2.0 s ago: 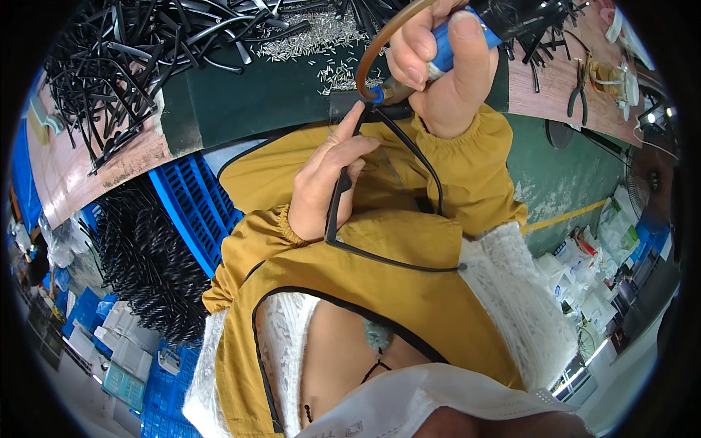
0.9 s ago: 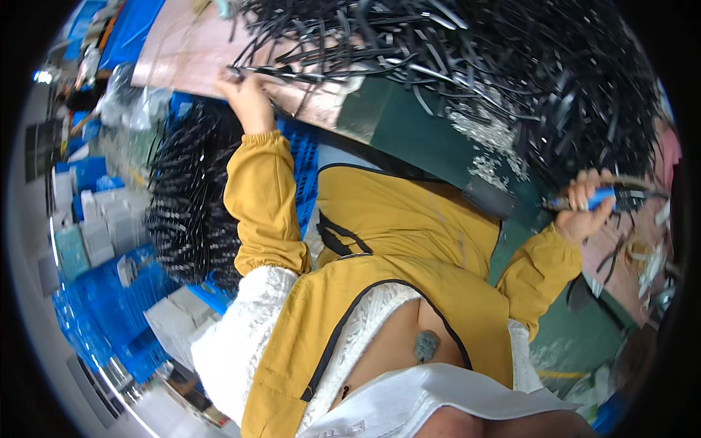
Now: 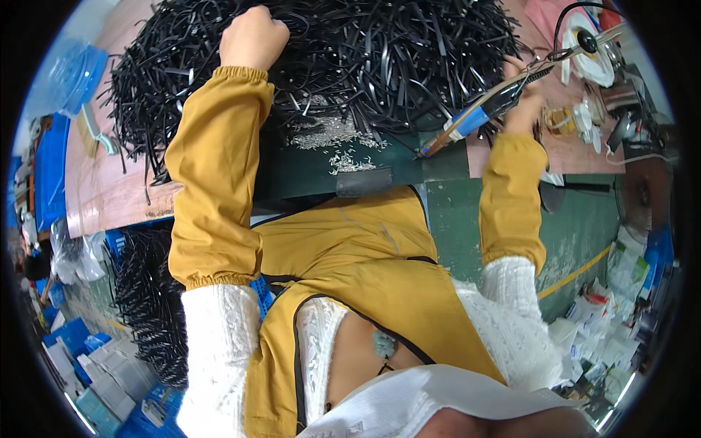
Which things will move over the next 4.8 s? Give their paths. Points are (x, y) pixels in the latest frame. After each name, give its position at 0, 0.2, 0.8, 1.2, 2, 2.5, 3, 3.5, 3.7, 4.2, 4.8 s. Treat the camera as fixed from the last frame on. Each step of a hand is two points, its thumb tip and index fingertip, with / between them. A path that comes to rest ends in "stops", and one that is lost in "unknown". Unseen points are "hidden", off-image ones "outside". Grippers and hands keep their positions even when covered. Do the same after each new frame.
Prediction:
black eyeglass frame front: hidden (222, 48) (361, 221) (326, 197) (345, 219) (310, 193) (296, 193) (302, 192) (298, 193) (360, 227) (359, 227)
black temple arm: hidden hidden (395, 170) (409, 157) (402, 148) (391, 162) (294, 176) (306, 179) (303, 183) (366, 234) (365, 229)
black temple arm: hidden hidden hidden hidden hidden hidden hidden hidden hidden (413, 153) (381, 153)
left hand: (275, 21)/(264, 22) (220, 54)/(224, 55) (352, 234)/(349, 217) (338, 198)/(322, 173) (365, 224)/(341, 203) (319, 195)/(295, 166) (279, 172)/(302, 154) (286, 172)/(315, 159) (279, 171)/(308, 159) (361, 210)/(384, 201) (362, 209)/(383, 202)
right hand: (506, 65)/(507, 60) (576, 135)/(577, 129) (396, 168)/(392, 163) (380, 165)/(382, 159) (374, 164)/(376, 157) (369, 177)/(358, 159) (283, 38)/(286, 35) (299, 69)/(282, 62) (286, 45)/(275, 46) (382, 170)/(382, 165) (370, 170)/(368, 163)

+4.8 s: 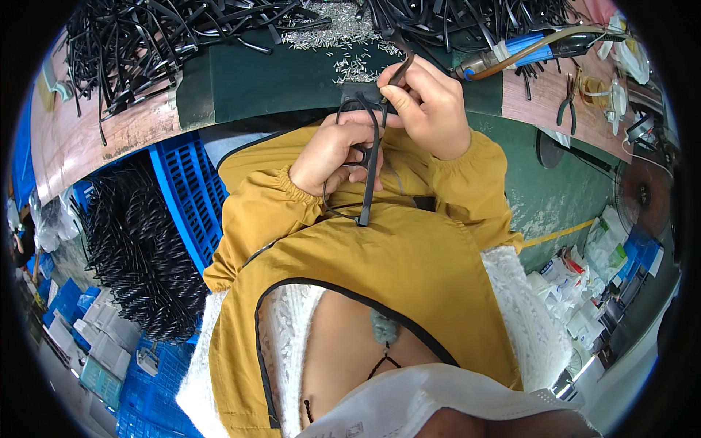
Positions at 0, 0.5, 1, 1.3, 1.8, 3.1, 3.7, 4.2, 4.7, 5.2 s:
blue and black power screwdriver: (531, 48) (527, 46) (479, 25) (497, 49) (480, 82) (478, 44) (450, 30) (520, 57) (539, 55) (539, 55)
black eyeglass frame front: (366, 155) (363, 131) (359, 155) (365, 163) (366, 166) (353, 167) (342, 171) (115, 209) hidden hidden
black temple arm: (373, 159) (371, 121) (359, 152) (356, 177) (346, 175) (424, 145) (415, 151) hidden hidden hidden
black temple arm: (405, 66) (388, 56) (311, 77) (301, 70) (309, 80) (396, 251) (394, 253) hidden hidden hidden
left hand: (372, 133)/(398, 127) (369, 89)/(381, 74) (359, 127)/(380, 125) (363, 123)/(375, 123) (372, 130)/(383, 129) (357, 148)/(374, 127) (347, 154)/(368, 137) (134, 186)/(116, 181) (133, 108)/(116, 82) (455, 49)/(460, 39)
right hand: (388, 84)/(386, 76) (555, 37)/(545, 17) (525, 13)/outside (539, 52)/(496, 9) (484, 92)/(470, 52) (497, 24)/outside (473, 9)/(433, 13) (543, 47)/(512, 28) (487, 81)/(490, 77) (455, 46)/(459, 46)

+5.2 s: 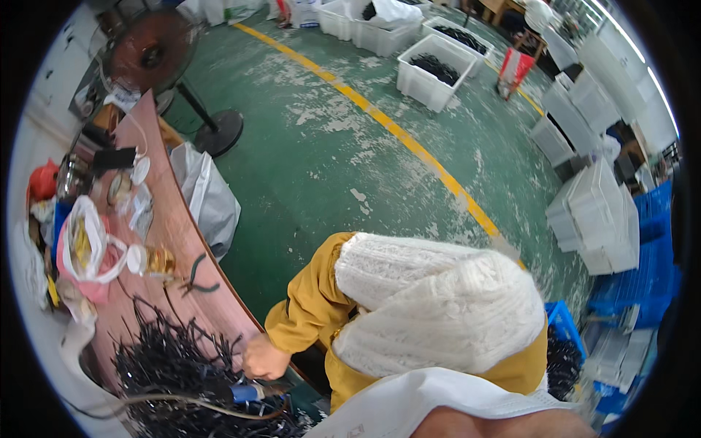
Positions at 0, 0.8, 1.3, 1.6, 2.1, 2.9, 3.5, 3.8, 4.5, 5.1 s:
black eyeglass frame front: hidden hidden outside outside (359, 416) (366, 434) (368, 429) (368, 395) (367, 398) (351, 421)
black temple arm: hidden hidden (213, 335) (226, 320) (294, 394) (351, 397) (377, 396) (403, 378) (400, 378) (393, 390)
black temple arm: hidden hidden hidden hidden hidden hidden hidden (304, 398) (308, 416) outside
left hand: (261, 360)/(250, 359) outside outside outside (355, 405)/(349, 427) (358, 437)/(346, 437) outside/(346, 427) (350, 405)/(340, 387) (353, 404)/(341, 393) (336, 437)/(319, 428)
right hand: (267, 380)/(263, 374) (261, 378)/(228, 373) (215, 337)/(204, 334) (217, 330)/(205, 324) (316, 401)/(311, 400) (321, 428)/outside outside (327, 403)/(324, 407) (331, 412)/(326, 416) (247, 382)/(234, 384)

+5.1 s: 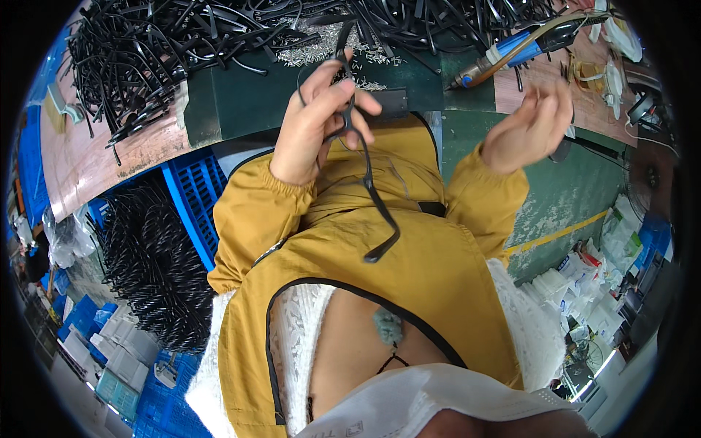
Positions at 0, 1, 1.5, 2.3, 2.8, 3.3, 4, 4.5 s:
blue and black power screwdriver: (521, 46) (473, 71) (453, 59) (440, 38) (412, 29) (507, 42) (502, 30) (501, 29)
black eyeglass frame front: (347, 115) (367, 166) (370, 169) (337, 169) (329, 172) (113, 201) hidden hidden
black temple arm: (388, 219) (285, 215) (285, 217) (414, 145) (405, 150) (150, 162) hidden hidden
black temple arm: (334, 20) (314, 83) (315, 82) (383, 252) (371, 256) (95, 151) hidden hidden
stack of black eyeglasses: (140, 118) (140, 118) (140, 118) (140, 118) (140, 118) (140, 118) (112, 148) (74, 163)
left hand: (344, 78)/(348, 55) (369, 129)/(382, 129) (368, 129)/(387, 131) (349, 156)/(359, 139) (349, 148)/(353, 141) (122, 198)/(110, 197) (81, 166)/(102, 136) (88, 135)/(91, 133)
right hand: (551, 96)/(551, 72) (482, 76)/(451, 39) (459, 58)/(431, 43) (452, 21)/outside (426, 12)/(402, 11) (527, 24)/(504, 14) (502, 20)/(493, 13) (520, 30)/(509, 18)

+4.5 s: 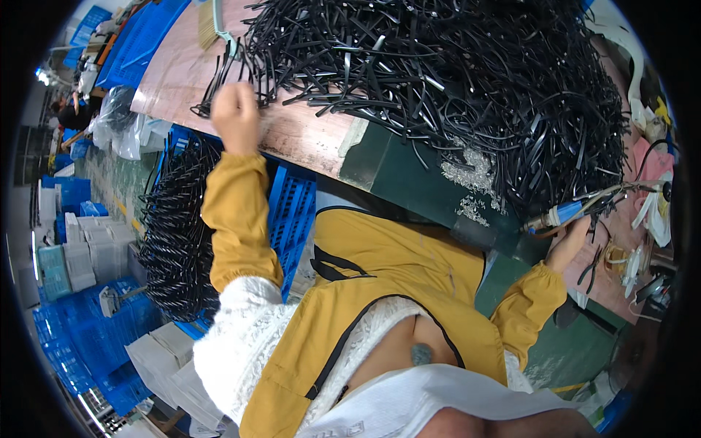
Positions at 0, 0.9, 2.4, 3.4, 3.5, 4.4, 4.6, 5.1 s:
stack of black eyeglasses: (222, 93) (242, 104) stops
black eyeglass frame front: hidden hidden (447, 258) (429, 221) (445, 258) (449, 265) (454, 247) (438, 249)
black temple arm: hidden hidden (515, 240) (436, 294) (421, 302) (456, 270) (460, 251) (436, 255)
black temple arm: hidden hidden hidden (520, 239) (515, 237) (499, 211) (473, 201) (416, 172)
left hand: (249, 83)/(249, 84) (444, 28)/(427, 15) (458, 272)/(460, 244) (431, 191)/(452, 218) (457, 236)/(468, 262) (465, 249)/(476, 253) (475, 223)/(478, 207) (445, 225)/(460, 230)
right hand: (585, 215)/(582, 202) (560, 207)/(569, 201) (487, 231)/(490, 229) (522, 244)/(520, 227) (507, 233)/(501, 229) (481, 231)/(482, 226) (561, 254)/(565, 247) (580, 204)/(575, 179)

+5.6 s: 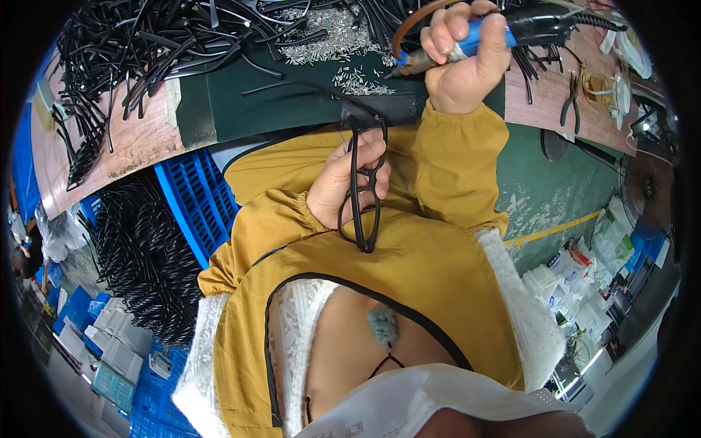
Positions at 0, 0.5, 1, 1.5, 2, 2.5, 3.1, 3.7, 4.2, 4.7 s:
blue and black power screwdriver: (487, 35) (479, 93) (489, 50) (501, 43) (478, 53) (454, 53) (458, 46) (487, 61) (487, 61) (468, 43)
black eyeglass frame front: (371, 176) (369, 176) (349, 176) (313, 111) (327, 159) (369, 183) (352, 180) (338, 176) (345, 179) (348, 184)
black temple arm: (355, 192) (352, 191) (342, 190) (381, 150) (424, 152) (425, 156) (421, 154) (414, 146) (430, 145) (422, 148)
black temple arm: (312, 85) (305, 91) (280, 74) (336, 85) (376, 242) (422, 257) (404, 254) (386, 261) (393, 259) (397, 258)
left hand: (379, 139)/(385, 137) (376, 137)/(388, 134) (341, 125)/(371, 128) (327, 121)/(316, 70) (351, 145)/(343, 136) (356, 162)/(380, 146) (363, 159)/(378, 139) (362, 157)/(372, 142) (362, 157)/(373, 137) (358, 162)/(372, 142)
right hand: (517, 9)/outside (481, 99)/(467, 58) (512, 38)/(479, 22) (519, 30)/(487, 19) (490, 28)/(453, 4) (442, 28)/(421, 6) (466, 19)/outside (409, 147)/(406, 145) (437, 125)/(436, 123) (486, 39)/outside

